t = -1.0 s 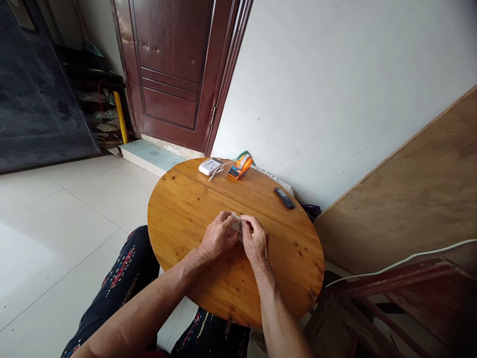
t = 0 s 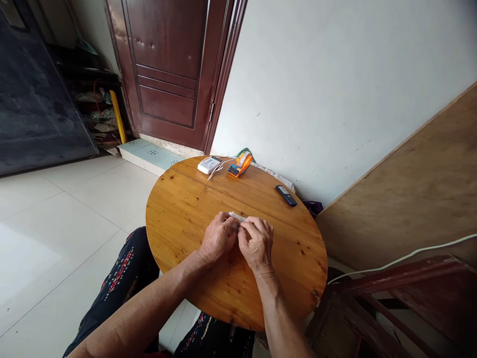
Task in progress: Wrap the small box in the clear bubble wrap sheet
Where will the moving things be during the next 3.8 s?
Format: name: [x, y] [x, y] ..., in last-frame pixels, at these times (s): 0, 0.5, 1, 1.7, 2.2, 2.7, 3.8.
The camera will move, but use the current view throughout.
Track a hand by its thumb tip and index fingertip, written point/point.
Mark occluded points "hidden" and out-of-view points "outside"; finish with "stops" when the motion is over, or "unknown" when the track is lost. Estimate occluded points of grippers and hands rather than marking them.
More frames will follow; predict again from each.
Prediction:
clear bubble wrap sheet: [238, 219] [238, 218] [236, 219] [237, 226] [236, 225] [240, 223] [250, 214]
left hand: [235, 231]/[239, 223] [235, 231]/[239, 224] [235, 230]/[240, 224] [230, 230]/[234, 215] [219, 222]/[219, 209] [235, 232]/[234, 215] [237, 225]/[229, 209]
right hand: [245, 225]/[240, 226] [246, 226]/[239, 225] [243, 226]/[239, 226] [253, 224]/[248, 221] [256, 222]/[258, 212] [250, 212]/[247, 221] [275, 187]/[275, 188]

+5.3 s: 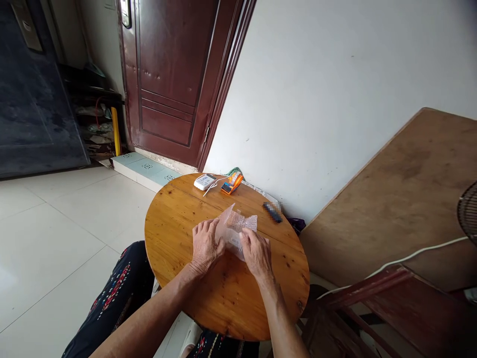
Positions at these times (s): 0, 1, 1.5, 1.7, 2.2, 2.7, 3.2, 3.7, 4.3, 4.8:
clear bubble wrap sheet: [234, 231] [229, 241] [231, 242] [227, 240] [233, 243] [234, 238] stops
small cream box: hidden [238, 239] [275, 249] stops
left hand: [220, 239]/[220, 221] [237, 265]/[232, 234] [239, 280]/[229, 251] [238, 274]/[232, 249] [236, 278]/[232, 248] [234, 264]/[229, 247] [232, 260]/[228, 247] [230, 258]/[228, 245] stops
right hand: [241, 233]/[239, 230] [235, 243]/[238, 232] [274, 249]/[285, 239] [235, 245]/[229, 237] [239, 240]/[242, 235] stops

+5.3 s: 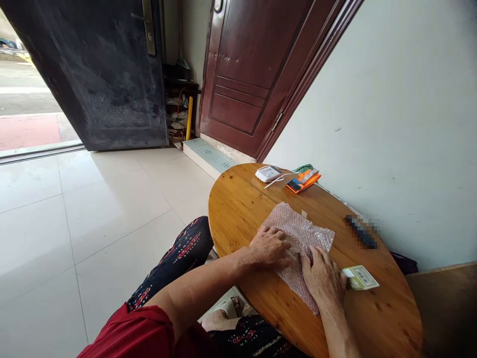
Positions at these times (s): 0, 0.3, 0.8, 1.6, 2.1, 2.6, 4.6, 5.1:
clear bubble wrap sheet: [298, 245] [295, 244] [291, 245] [295, 241] [302, 252] [304, 253] [299, 245] [297, 234]
small cream box: [360, 277] [360, 277] [360, 277] [360, 277] [360, 277] hidden [315, 248] [316, 251]
left hand: [292, 263]/[288, 249] [289, 262]/[287, 250] [285, 261]/[286, 249] [302, 275]/[300, 260] [311, 287]/[304, 256] [313, 286]/[305, 256] [309, 277]/[307, 252] [300, 266]/[309, 252]
right hand: [305, 252]/[308, 246] [304, 252]/[307, 245] [302, 252]/[304, 246] [312, 258]/[308, 248] [334, 261]/[345, 251] unknown

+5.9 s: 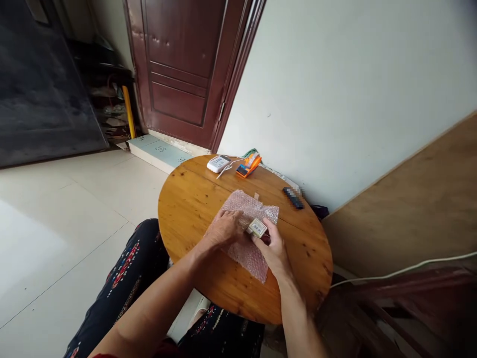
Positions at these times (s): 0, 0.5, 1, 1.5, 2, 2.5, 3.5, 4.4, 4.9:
clear bubble wrap sheet: [248, 234] [249, 231] [248, 231] [247, 230] [255, 220] [255, 218] [254, 211] [245, 212] [257, 212]
small cream box: [258, 228] [249, 222] [248, 220] [247, 221] hidden hidden hidden hidden hidden
left hand: [238, 226]/[242, 214] [237, 235]/[242, 209] [238, 234]/[243, 215] [226, 251]/[230, 248] [245, 219]/[246, 219] [243, 214]/[247, 214] [241, 217]/[246, 217] [226, 218]/[219, 209] [241, 220]/[244, 219]
right hand: [253, 232]/[260, 216] [248, 229]/[255, 212] [248, 229]/[253, 213] [248, 231]/[255, 213] [280, 225]/[267, 214] [257, 219]/[258, 222] [249, 224]/[246, 222] [247, 224]/[243, 217] [246, 225]/[240, 216]

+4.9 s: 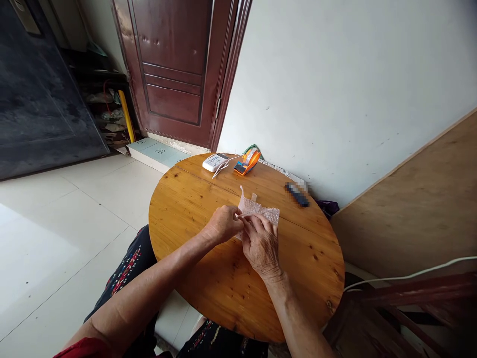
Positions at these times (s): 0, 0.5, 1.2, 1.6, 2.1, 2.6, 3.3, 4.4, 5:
clear bubble wrap sheet: [255, 213] [253, 213] [259, 225] [259, 224] [257, 220] [251, 212] [250, 215] [252, 207] [252, 214]
left hand: [238, 223]/[242, 221] [240, 230]/[249, 226] [245, 230]/[247, 229] [246, 231]/[250, 230] [247, 231]/[252, 230] [246, 230]/[252, 213] [242, 229]/[248, 213] [245, 230]/[255, 212] [245, 232]/[254, 223]
right hand: [243, 228]/[237, 218] [252, 225]/[249, 210] [271, 224]/[274, 221] [266, 231]/[279, 222] [258, 222]/[271, 208] [253, 218]/[259, 208] [256, 233]/[259, 213] [255, 220]/[251, 207] [254, 210]/[259, 207]

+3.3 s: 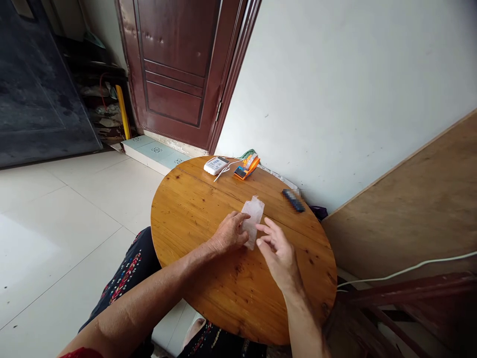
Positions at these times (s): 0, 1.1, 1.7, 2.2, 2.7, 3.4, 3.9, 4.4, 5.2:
clear bubble wrap sheet: [252, 220] [254, 212] [253, 218] [255, 215] [253, 224] [251, 233] [250, 234] [250, 234] [246, 236]
left hand: [244, 233]/[249, 218] [247, 234]/[257, 217] [247, 236]/[255, 228] [246, 236]/[254, 227] [246, 233]/[247, 209] [246, 231]/[253, 223] [250, 230]/[254, 219] [248, 227]/[248, 214] [245, 222]/[245, 215]
right hand: [259, 238]/[262, 218] [257, 225]/[253, 211] [255, 214]/[259, 211] [253, 211]/[254, 210] [253, 224]/[252, 222] [250, 238]/[251, 230] [253, 222]/[249, 224] [254, 217]/[250, 219] [250, 219]/[247, 221]

